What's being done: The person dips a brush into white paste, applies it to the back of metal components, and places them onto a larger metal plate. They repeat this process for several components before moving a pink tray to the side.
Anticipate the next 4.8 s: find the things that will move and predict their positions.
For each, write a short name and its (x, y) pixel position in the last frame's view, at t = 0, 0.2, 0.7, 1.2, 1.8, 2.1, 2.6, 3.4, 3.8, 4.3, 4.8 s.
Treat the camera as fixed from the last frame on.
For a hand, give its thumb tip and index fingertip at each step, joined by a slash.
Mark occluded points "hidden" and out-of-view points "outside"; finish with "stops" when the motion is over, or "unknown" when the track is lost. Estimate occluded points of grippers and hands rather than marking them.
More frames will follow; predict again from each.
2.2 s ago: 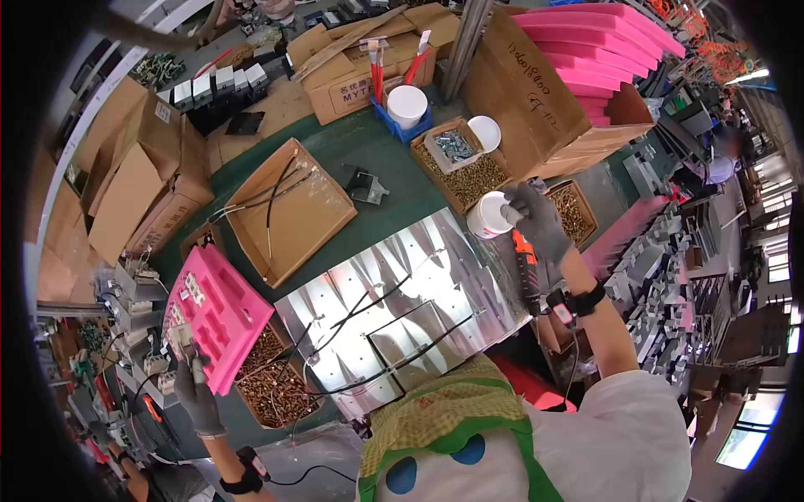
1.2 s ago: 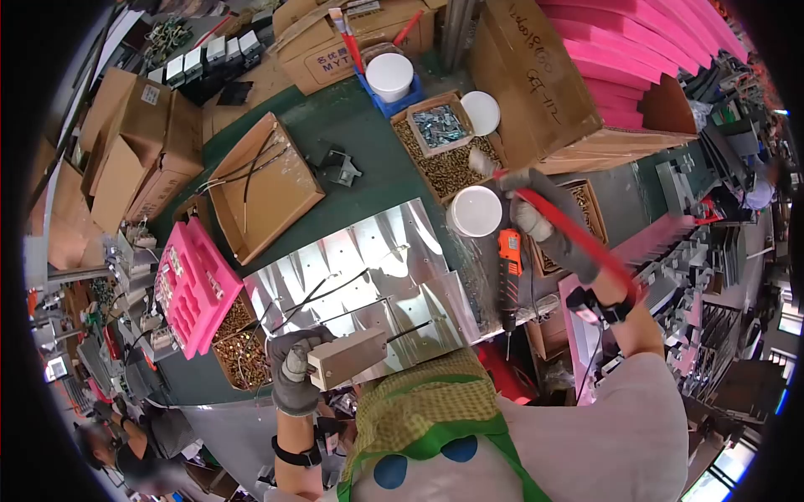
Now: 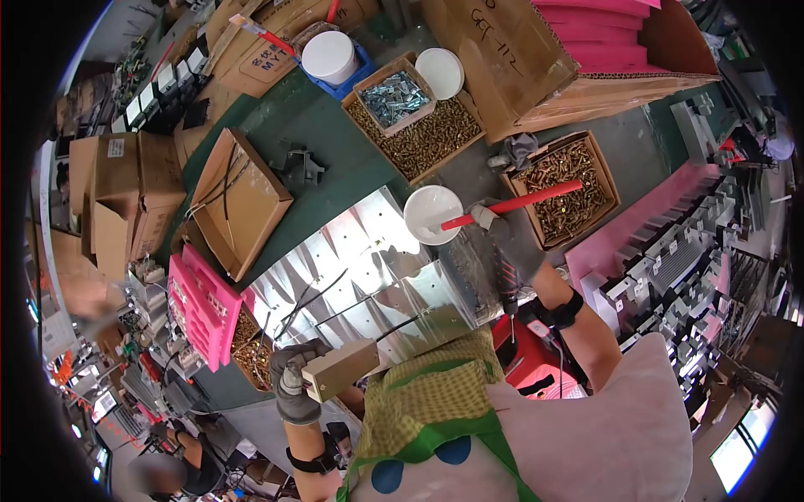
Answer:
red-handled brush: (502, 207) (500, 215) (225, 473) outside outside outside (177, 498) (175, 501) (170, 479) (175, 444) (208, 347)
beige metal-backed module: (340, 369) (342, 369) (334, 326) (286, 361) (251, 390) (229, 411) (234, 413) (243, 406) (225, 431) (251, 413) (251, 304)
left hand: (290, 362)/(306, 378) (289, 363)/(307, 375) (300, 348)/(286, 329) (277, 391)/(248, 377) (241, 412)/(222, 408) (219, 429)/(202, 419) (214, 433)/(208, 421) (211, 421)/(214, 411) (202, 445)/(205, 438) (215, 425)/(217, 403) (249, 337)/(244, 326)
right hand: (480, 212)/(475, 214) (495, 211)/(487, 213) (461, 329)/(423, 289) (270, 483)/(264, 445) (217, 483)/(213, 457) (222, 469)/(219, 444) (203, 465)/(204, 442) (200, 479)/(202, 452) (171, 434)/(191, 425) (243, 427)/(249, 407) (251, 317)/(243, 302)

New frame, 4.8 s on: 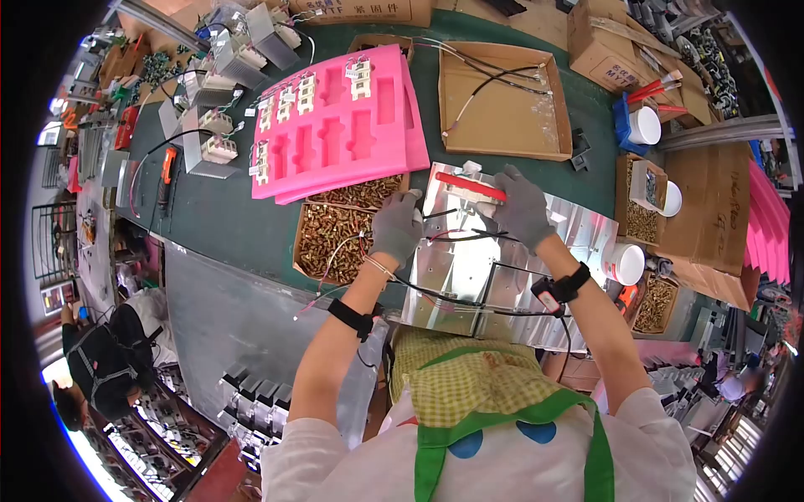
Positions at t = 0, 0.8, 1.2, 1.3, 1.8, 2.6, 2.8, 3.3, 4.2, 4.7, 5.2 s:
red-handled brush: (487, 191) (536, 194) (688, 267) (697, 285) (700, 324) (658, 308) (659, 311) (681, 321) (662, 386) (651, 385) (648, 388)
beige metal-backed module: (359, 79) (359, 81) (353, 77) (358, 86) (541, 278) (585, 337) (586, 334) (606, 303) (526, 315) (510, 320) (484, 322)
left hand: (414, 211)/(417, 195) (353, 50)/(351, 71) (351, 78)/(362, 84) (362, 102)/(367, 103) (529, 288)/(532, 259) (598, 304)/(592, 313) (600, 309)/(594, 310) (615, 275)/(614, 288) (493, 286)/(505, 314) (519, 334)/(497, 285) (499, 328)/(481, 310)
right hand: (485, 205)/(495, 184) (525, 199)/(541, 169) (675, 254)/(679, 236) (693, 271)/(697, 253) (705, 314)/(696, 311) (660, 301)/(653, 298) (666, 310)/(658, 303) (695, 334)/(686, 316) (665, 397)/(658, 369) (651, 394)/(640, 368) (653, 401)/(639, 371)

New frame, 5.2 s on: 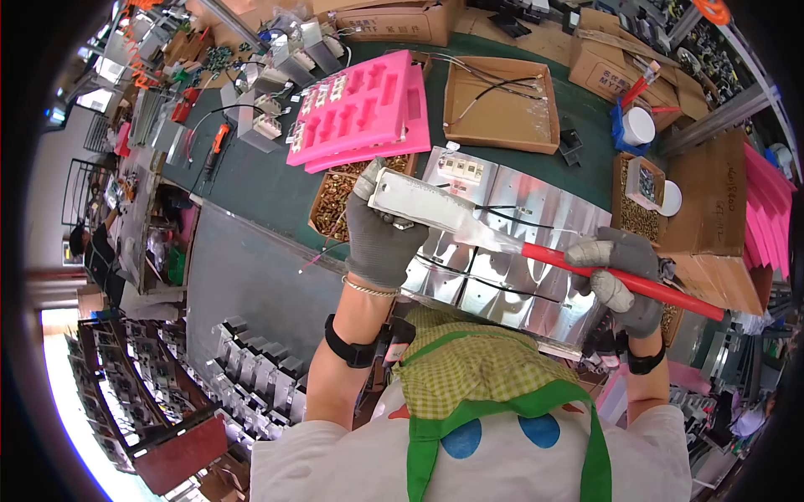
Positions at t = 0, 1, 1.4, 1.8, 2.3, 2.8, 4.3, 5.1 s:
red-handled brush: (590, 270) (513, 233) (551, 255) (555, 239) (456, 134) (470, 201) (465, 243) (485, 245)
beige metal-backed module: (422, 203) (362, 220) (386, 220) (383, 216) (469, 190) (460, 236) hidden (477, 237)
left hand: (422, 189)/(409, 174) (303, 199)/(314, 208) (385, 212)/(363, 191) (372, 191)/(374, 188) (413, 152)/(435, 168) (404, 207)/(402, 200) (410, 218)/(408, 209) (413, 199)/(422, 198)
right hand: (599, 282)/(577, 252) (561, 243)/(531, 218) (570, 260)/(538, 238) (588, 236)/(558, 226) (423, 229)/(434, 218) (453, 237)/(464, 220) (460, 255)/(470, 246) (485, 250)/(491, 227)

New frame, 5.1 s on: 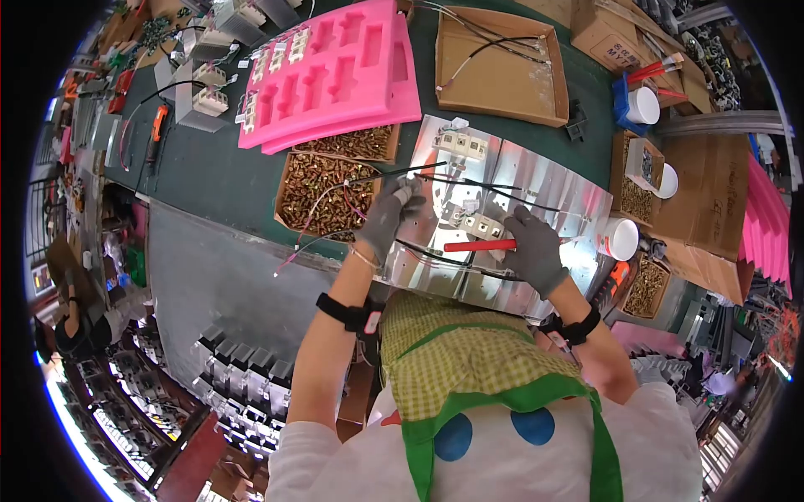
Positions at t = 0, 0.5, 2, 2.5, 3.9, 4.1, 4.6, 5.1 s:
red-handled brush: (500, 245) (466, 198) (536, 207) (618, 210) (650, 292) (669, 292) (665, 292) (648, 360)
beige metal-backed module: (482, 227) (447, 185) stops
beige metal-backed module: (298, 45) (298, 45) (305, 43) (263, 26) (555, 248) (571, 241) (527, 242) (474, 256)
left hand: (409, 188)/(419, 184) (401, 156)/(411, 156) (291, 28)/(289, 38) (255, 40)/(267, 30) (596, 238)/(591, 232) (594, 215)/(582, 236) (550, 267)/(531, 235) (485, 275)/(471, 247)
right hand: (499, 250)/(507, 224) (459, 203)/(469, 181) (524, 215)/(531, 193) (608, 209)/(614, 183) (657, 290)/(649, 284) (681, 300)/(673, 292) (695, 296)/(673, 281) (665, 400)/(657, 351)

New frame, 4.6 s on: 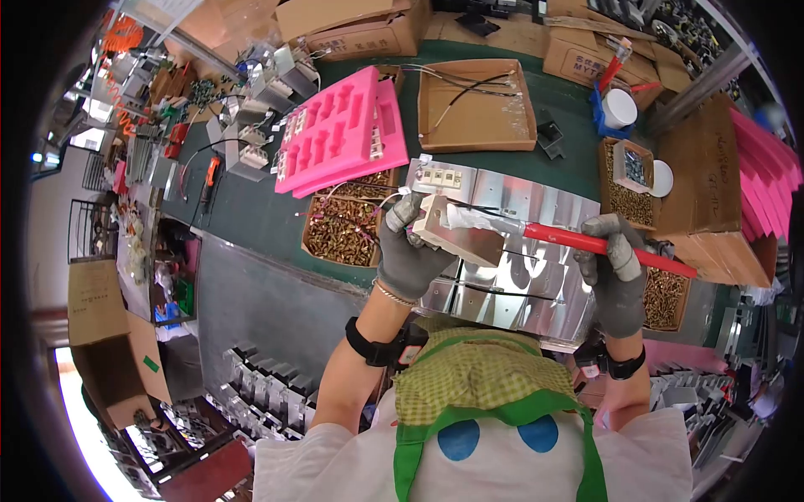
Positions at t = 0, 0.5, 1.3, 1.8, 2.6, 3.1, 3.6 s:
red-handled brush: (578, 241) (491, 271) (508, 278) (512, 265) (357, 249) (430, 190) (571, 256)
beige metal-backed module: (459, 232) (402, 246) (377, 243) (348, 236) (330, 287) (284, 290) (386, 228)
left hand: (453, 236)/(435, 214) (399, 245)/(383, 223) (390, 246)/(360, 221) (299, 214)/(317, 205) (277, 268)/(288, 286) (246, 281)/(263, 300) (401, 215)/(396, 196)
right hand: (616, 236)/(590, 231) (523, 315)/(512, 267) (531, 305)/(512, 267) (565, 285)/(547, 249) (397, 248)/(382, 225) (480, 188)/(456, 165) (564, 268)/(533, 235)

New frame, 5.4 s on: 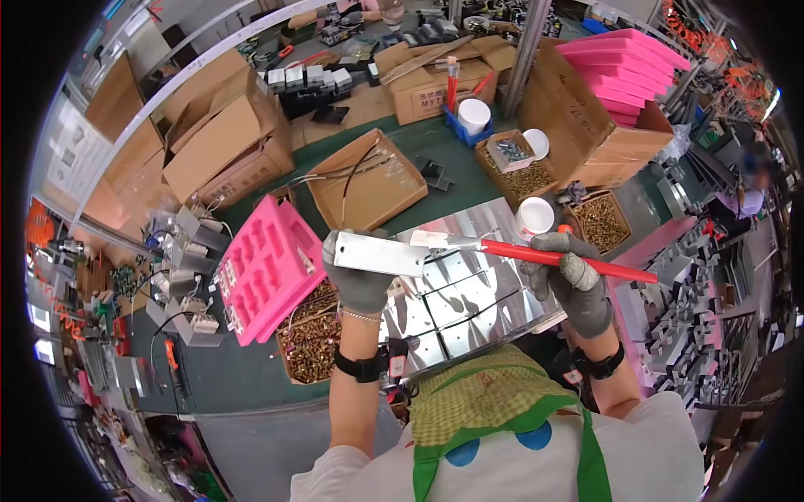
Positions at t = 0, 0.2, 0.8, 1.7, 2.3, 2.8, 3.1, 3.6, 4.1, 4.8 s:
red-handled brush: (538, 256) (546, 259) (467, 271) (413, 313) (426, 302) (617, 257) (589, 220) (570, 222) (579, 231) (558, 237)
beige metal-backed module: (379, 255) (356, 263) (411, 316) (391, 323) (396, 324) (396, 324) (396, 324) (396, 324) (396, 324) hidden
beige metal-backed module: hidden hidden hidden (227, 282) hidden hidden hidden (266, 284) (459, 239) (457, 261)
left hand: (396, 254)/(357, 235) (319, 271)/(329, 238) (399, 293)/(388, 293) (360, 336)/(351, 332) (221, 272)/(216, 267) (222, 261)/(217, 262) (217, 273)/(220, 271) (231, 287)/(243, 272) (439, 235)/(440, 259) (462, 276)/(423, 251)
right hand: (569, 260)/(537, 242) (567, 260)/(534, 248) (452, 292)/(447, 306) (406, 328)/(405, 309) (412, 313)/(410, 286) (610, 241)/(609, 238) (585, 211)/(579, 220) (566, 215)/(560, 223) (586, 225)/(578, 226) (602, 229)/(564, 225)

